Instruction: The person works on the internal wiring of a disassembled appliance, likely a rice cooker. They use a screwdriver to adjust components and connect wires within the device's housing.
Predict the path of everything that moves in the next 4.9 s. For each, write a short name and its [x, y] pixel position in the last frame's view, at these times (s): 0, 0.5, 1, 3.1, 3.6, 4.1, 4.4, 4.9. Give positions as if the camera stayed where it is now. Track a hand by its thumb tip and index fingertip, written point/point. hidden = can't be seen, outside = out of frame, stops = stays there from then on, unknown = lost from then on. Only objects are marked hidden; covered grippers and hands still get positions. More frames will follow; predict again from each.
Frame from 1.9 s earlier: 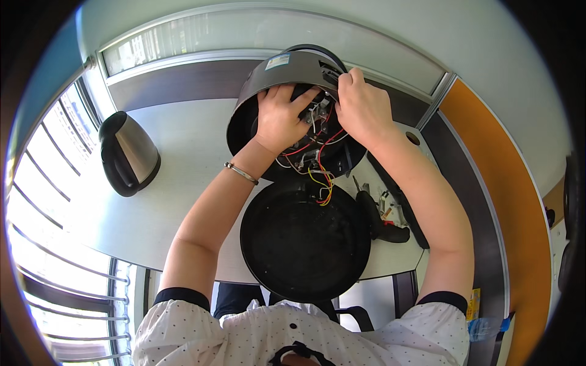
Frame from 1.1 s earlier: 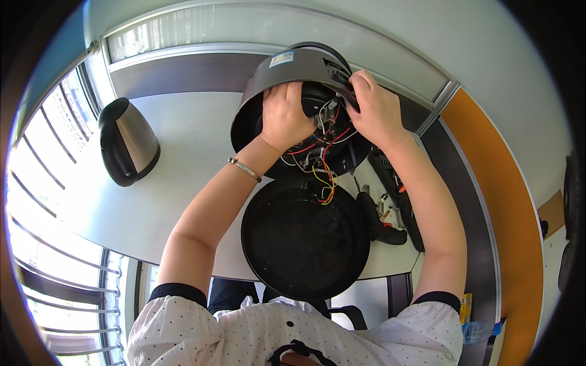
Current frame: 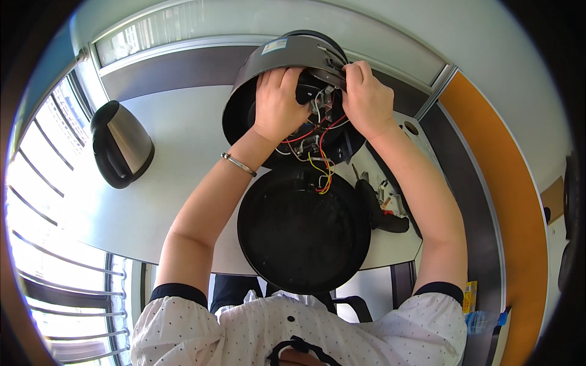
gray rice cooker body with exposed wiring: [293, 101] [296, 103] [302, 102] [301, 95] [295, 104] [289, 112] [289, 107] [286, 106]
left hand: [312, 96]/[305, 66] [303, 110]/[308, 74] [309, 108]/[305, 65] [317, 161]/[327, 142] [203, 233]/[180, 194] [253, 114]/[240, 107] [235, 96]/[235, 99] [229, 79]/[227, 82]
right hand: [350, 85]/[348, 75] [355, 89]/[355, 80] [349, 91]/[351, 76] [351, 88]/[358, 77] [354, 100]/[359, 84] [346, 91]/[353, 82] [352, 99]/[361, 89] [356, 110]/[368, 102]

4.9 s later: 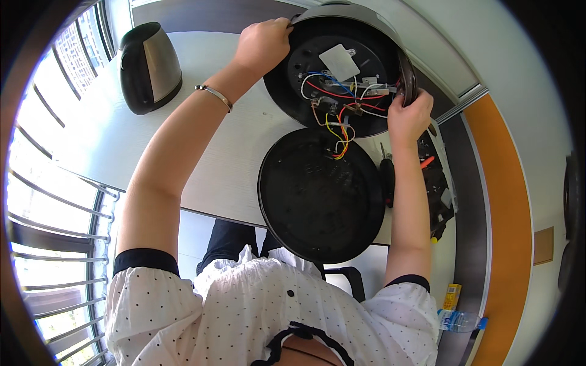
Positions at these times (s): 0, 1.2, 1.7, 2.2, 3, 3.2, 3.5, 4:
gray rice cooker body with exposed wiring: [338, 70] [341, 76] [340, 77] [340, 76] [341, 74] [342, 73] [341, 73] [350, 72]
left hand: [288, 28]/[285, 30] [325, 121]/[322, 89] [338, 122]/[327, 90] [322, 117]/[322, 90] [318, 101]/[321, 92] [320, 104]/[323, 93] [335, 103]/[346, 79] [368, 97]/[393, 70]
right hand: [400, 93]/[413, 90] [399, 104]/[409, 106] [397, 106]/[407, 108] [395, 107]/[407, 109] [393, 106]/[415, 100] [395, 106]/[415, 100] [394, 108]/[415, 100] [391, 110]/[413, 101]

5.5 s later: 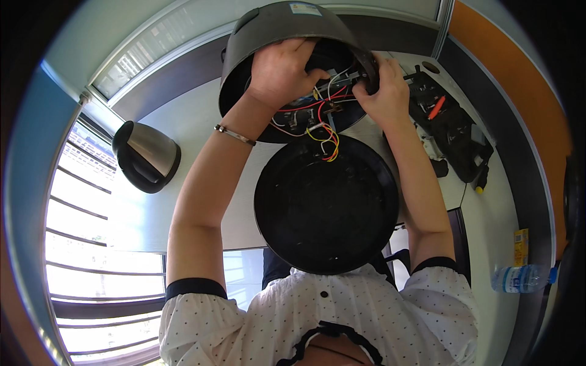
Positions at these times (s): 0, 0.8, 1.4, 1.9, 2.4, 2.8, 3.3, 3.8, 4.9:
left hand: [324, 71]/[319, 41] [326, 71]/[322, 41] [327, 73]/[324, 40] [328, 67]/[327, 42] [331, 70]/[323, 48] [306, 69]/[297, 38] [314, 66]/[304, 33] [317, 64]/[306, 32] [320, 62]/[311, 34]
right hand: [359, 79]/[373, 53] [336, 89]/[376, 53] [341, 84]/[374, 54] [344, 81]/[381, 54] [354, 84]/[386, 67] [337, 84]/[366, 67] [339, 74]/[365, 54] [346, 57]/[359, 46] [340, 73]/[370, 50]

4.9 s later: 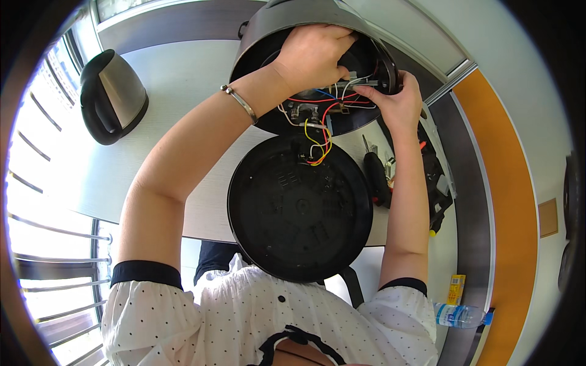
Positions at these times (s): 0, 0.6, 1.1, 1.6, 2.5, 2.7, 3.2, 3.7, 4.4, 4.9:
gray rice cooker body with exposed wiring: [312, 68] [314, 67] [315, 67] [318, 68] [316, 68] [319, 70] [324, 76] [327, 77] [326, 78] [320, 69]
left hand: [344, 69]/[352, 40] [340, 77]/[358, 40] [342, 72]/[354, 44] [344, 72]/[363, 43] [337, 73]/[354, 39] [337, 72]/[357, 37] [330, 69]/[354, 38] [325, 67]/[345, 33] [324, 66]/[343, 32] [329, 69]/[349, 33]
right hand: [356, 88]/[391, 79] [359, 88]/[392, 82] [360, 87]/[391, 82] [363, 87]/[392, 82] [358, 82]/[386, 74] [361, 80]/[386, 68] [369, 86]/[390, 69] [373, 86]/[388, 70] [385, 80]/[390, 71] [387, 114]/[379, 113]

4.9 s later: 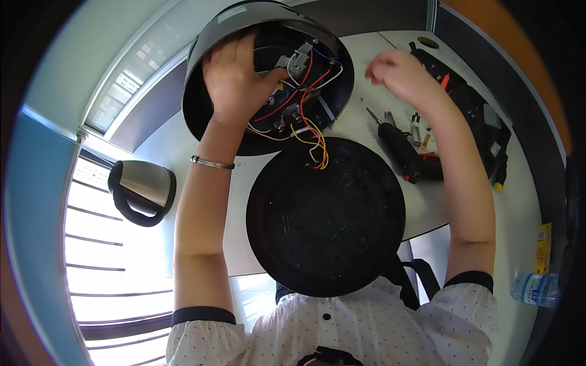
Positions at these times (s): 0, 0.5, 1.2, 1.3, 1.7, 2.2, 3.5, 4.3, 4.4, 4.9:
black and red electric screwdriver: [407, 157] [407, 157] [407, 157] [407, 157] [407, 157] [407, 157] [400, 159] [411, 134] [402, 147] [403, 169]
right hand: [371, 72]/[365, 76] [369, 127]/[355, 126] [368, 139]/[357, 136] [367, 138]/[357, 135] [418, 94]/[416, 92] [440, 126]/[438, 121] [406, 184]/[404, 152] [416, 143]/[409, 122] [408, 165]/[403, 136] [432, 145]/[429, 135]

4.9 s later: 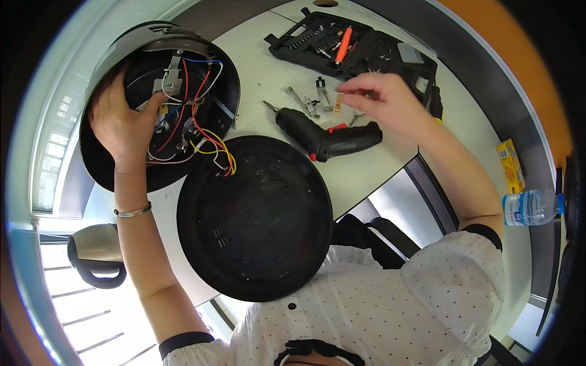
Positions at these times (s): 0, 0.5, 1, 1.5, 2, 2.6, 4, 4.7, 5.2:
small metal screw: hidden hidden [316, 79] [193, 77] [188, 77] hidden [184, 75] [187, 76] [182, 79]
left hand: [155, 93]/[129, 64] [161, 91]/[130, 63] [169, 86]/[136, 57] [171, 84]/[138, 55] stops
right hand: [343, 105]/[338, 95] [361, 117]/[357, 113] [320, 89]/[323, 88] [198, 82]/[204, 79] [193, 82]/[199, 77] [201, 82]/[197, 77] [188, 77]/[193, 75] [192, 81]/[190, 77] [189, 82]/[186, 78]

